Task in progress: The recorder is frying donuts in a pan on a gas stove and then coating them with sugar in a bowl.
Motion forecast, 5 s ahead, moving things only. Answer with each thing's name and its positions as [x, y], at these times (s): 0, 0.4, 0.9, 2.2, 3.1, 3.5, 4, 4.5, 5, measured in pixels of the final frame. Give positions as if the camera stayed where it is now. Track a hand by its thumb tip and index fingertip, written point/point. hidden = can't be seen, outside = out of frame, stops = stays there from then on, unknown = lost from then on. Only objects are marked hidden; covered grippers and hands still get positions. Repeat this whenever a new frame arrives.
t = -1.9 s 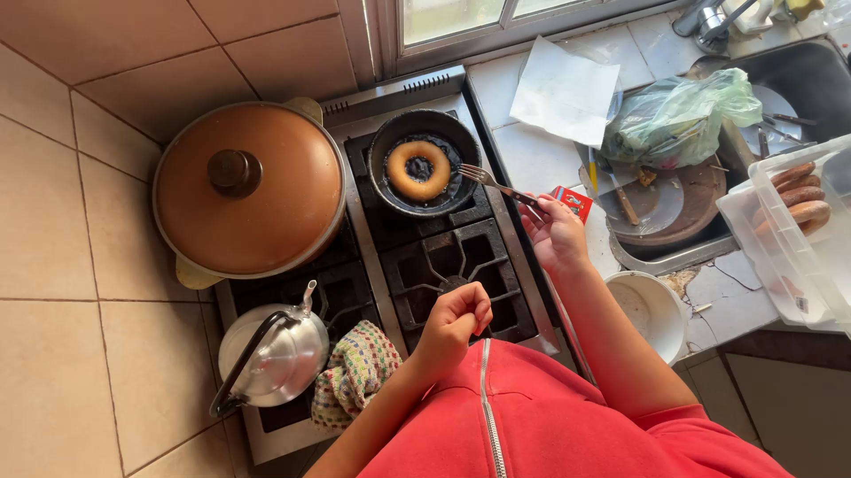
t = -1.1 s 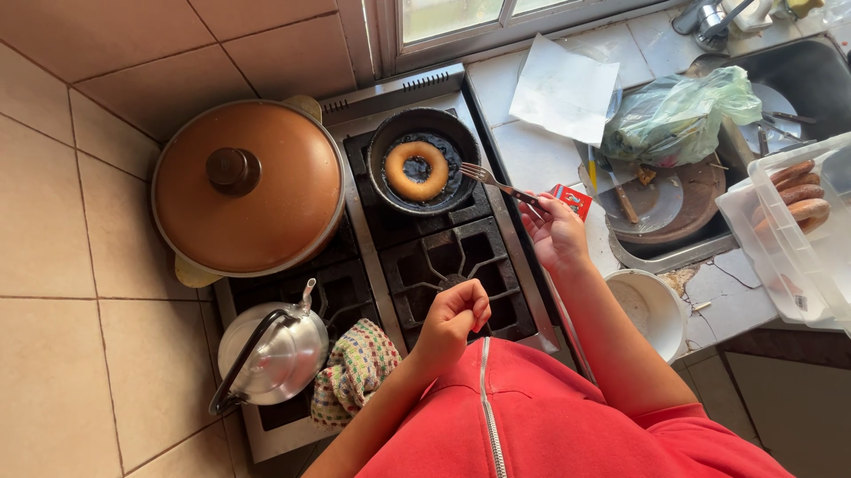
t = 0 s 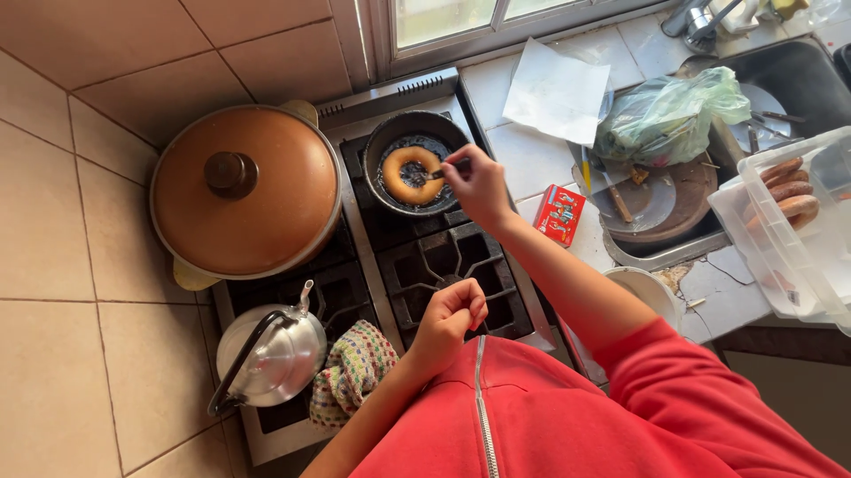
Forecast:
golden fried donut: [412, 175] [402, 180] [397, 164] [410, 142] [413, 129] [417, 128] [417, 122] [429, 127] [579, 76]
dark-handled fork: [441, 173] [434, 167] [440, 153] [453, 136] [457, 122] [459, 120] [461, 117] [466, 125] [606, 89]
right hand: [445, 163]/[449, 162] [454, 149]/[454, 150] [480, 137]/[474, 140] [500, 126]/[493, 129] [508, 114]/[504, 119] [511, 112]/[507, 117] [513, 110]/[509, 114] [517, 123]/[514, 126] [646, 95]/[642, 97]

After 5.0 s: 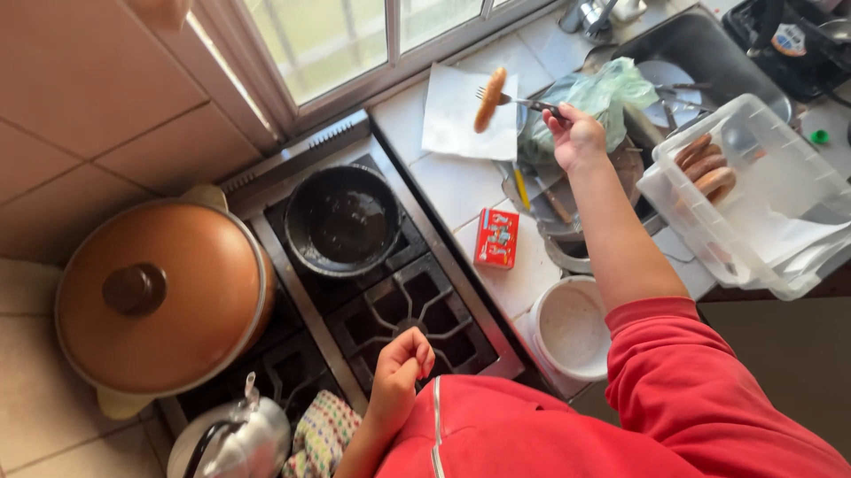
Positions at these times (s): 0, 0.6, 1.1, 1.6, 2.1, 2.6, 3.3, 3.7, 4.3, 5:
golden fried donut: [491, 100] [478, 97] [433, 64] stops
dark-handled fork: [523, 102] [530, 83] [699, 287] [612, 232] stops
left hand: [420, 363]/[420, 361] [430, 359]/[430, 357] [513, 376]/[516, 373] [830, 375]/[834, 378] outside outside outside outside outside outside
right hand: [561, 102]/[559, 104] [559, 79]/[564, 77] [712, 303]/[716, 301] outside/[850, 334] outside outside outside outside outside outside

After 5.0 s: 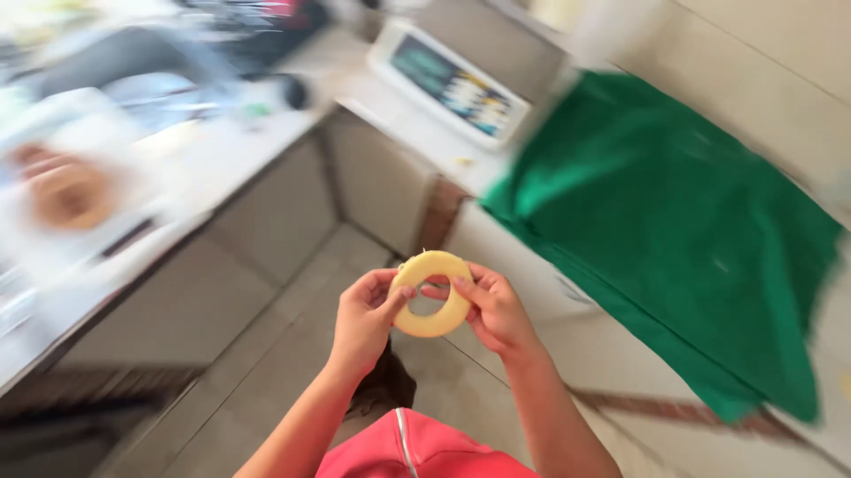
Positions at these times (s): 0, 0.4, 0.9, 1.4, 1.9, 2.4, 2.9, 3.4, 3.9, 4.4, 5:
dark-handled fork: [383, 294] [383, 294] [383, 294] [383, 294] [383, 294] [383, 294] [383, 294] [383, 294] [172, 426] outside outside
pale raw dough ring: [431, 293] [155, 458] outside outside outside outside stops
left hand: [410, 291]/[407, 276] outside/[114, 446] outside outside outside outside outside outside outside outside outside
right hand: [458, 281]/[437, 268] [155, 450]/[149, 432] outside outside outside outside [57, 401]/[68, 386] [97, 374]/[126, 382] [233, 416]/[244, 400] outside outside

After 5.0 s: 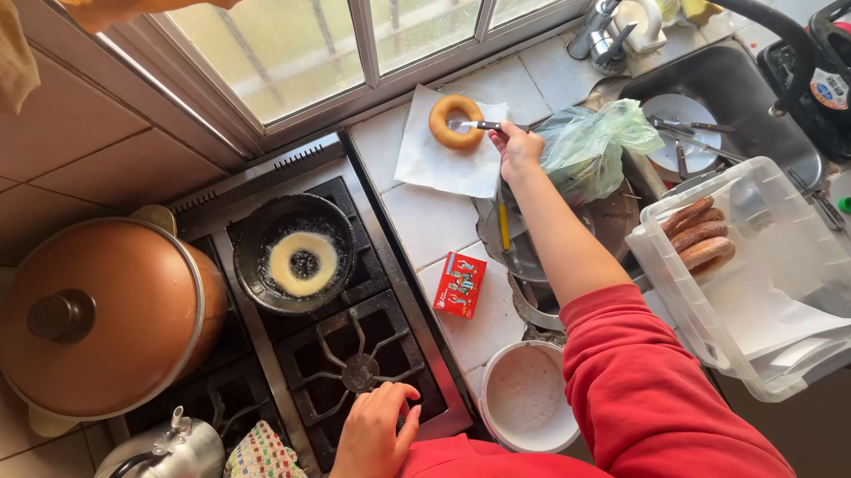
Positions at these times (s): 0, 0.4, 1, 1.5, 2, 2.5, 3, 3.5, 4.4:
golden fried donut: [456, 122] [459, 117] [536, 366] [534, 392] [534, 397] [590, 399] [597, 405] [597, 406] [586, 450]
dark-handled fork: [481, 125] [496, 122] [593, 382] [589, 419] [668, 365] [709, 410] stops
white sugar bowl: [532, 396] [532, 396] [532, 396] [532, 396] [534, 395] [595, 404] [598, 385] [590, 386] [583, 456]
left hand: [417, 411]/[412, 400] [413, 414]/[408, 404] [423, 455]/[421, 442] [474, 477]/[473, 462] [504, 408]/[483, 402] [559, 426]/[555, 422] [497, 443]/[508, 424] [496, 428]/[508, 401] [469, 429]/[508, 402]
right hand: [504, 120]/[504, 123] [544, 125]/[537, 125] [636, 375]/[624, 370] [611, 421]/[608, 413] [687, 390]/[687, 392] [676, 434]/[667, 380] [683, 414]/[661, 377] [676, 424]/[652, 387] outside/[665, 440]

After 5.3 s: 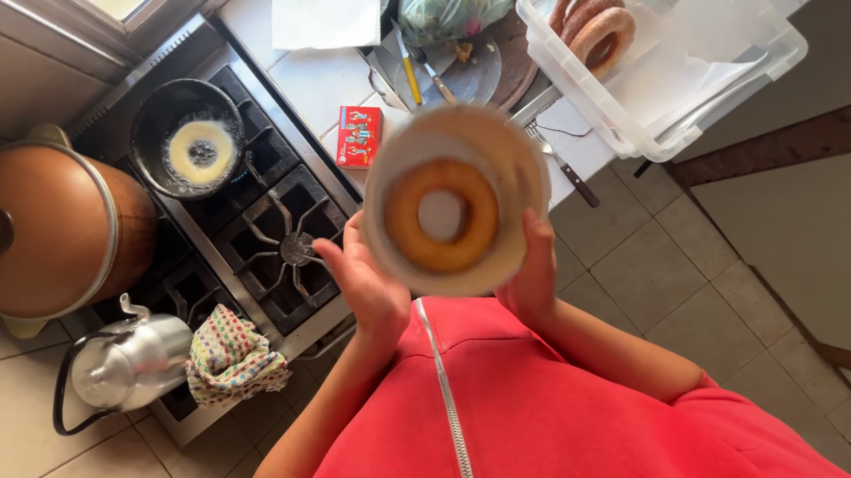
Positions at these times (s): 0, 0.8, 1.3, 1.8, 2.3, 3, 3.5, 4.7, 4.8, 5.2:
golden fried donut: [441, 215] [449, 185] [458, 178] [465, 187] [471, 218] [429, 210] [416, 216] [450, 169] [418, 177] [420, 183]
white sugar bowl: [455, 200] [446, 187] [454, 179] [469, 179] [483, 204] [431, 202] [428, 212] [450, 168] [426, 187] [420, 176]
left hand: [317, 248]/[373, 203] [296, 234]/[345, 179] [309, 242]/[354, 179] [305, 243]/[356, 183] [319, 243]/[368, 188] [385, 225]/[376, 191] [367, 234]/[376, 199] [314, 243]/[349, 195] [318, 244]/[352, 195] [324, 247]/[350, 192]
right hand: [529, 216]/[499, 193] [524, 207]/[503, 172] [524, 212]/[507, 176] [536, 213]/[536, 178] [545, 220]/[535, 189] [401, 259]/[439, 241] [444, 199]/[445, 205] [515, 173]/[493, 158] [509, 177]/[485, 159] [497, 182]/[474, 162]

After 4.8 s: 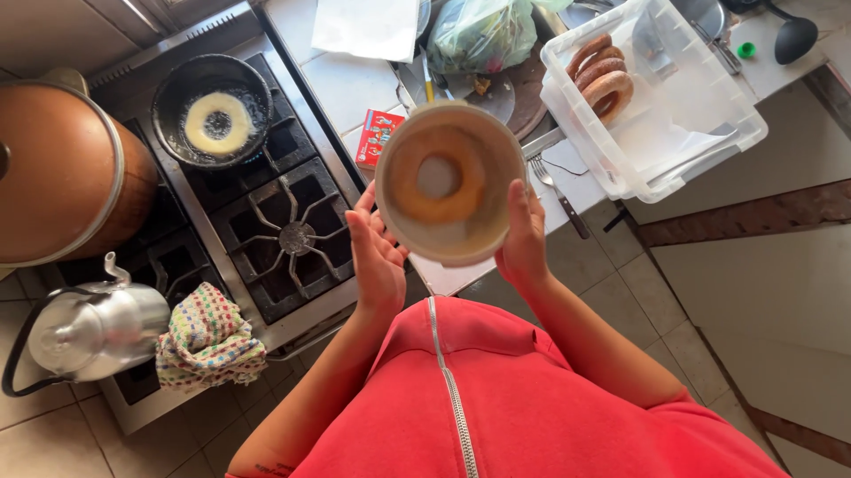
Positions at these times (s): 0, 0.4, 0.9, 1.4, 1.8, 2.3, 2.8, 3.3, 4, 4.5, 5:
golden fried donut: [437, 175] [438, 182] [434, 184] [424, 173] [433, 201] [428, 176] [417, 184] [426, 161] [433, 206] [443, 163] [429, 168]
white sugar bowl: [449, 183] [446, 171] [434, 180] [424, 172] [434, 185] [439, 156] [418, 172] [430, 157] [439, 193] [446, 148] [437, 157]
left hand: [345, 217]/[374, 182] [352, 220]/[375, 178] [280, 201]/[303, 132] [271, 195]/[304, 132] [375, 189]/[367, 143] [289, 194]/[336, 128] [364, 196]/[349, 152] [306, 208]/[337, 143] [335, 183]/[375, 144] [351, 198]/[360, 138] [404, 198]/[383, 167]
right hand: [528, 183]/[505, 167] [516, 186]/[494, 168] [517, 206]/[492, 171] [507, 191]/[481, 159] [517, 167]/[499, 120] [515, 172]/[484, 142] [502, 182]/[496, 128] [511, 172]/[496, 139] [519, 169]/[496, 115] [526, 167]/[491, 133] [410, 208]/[442, 183]

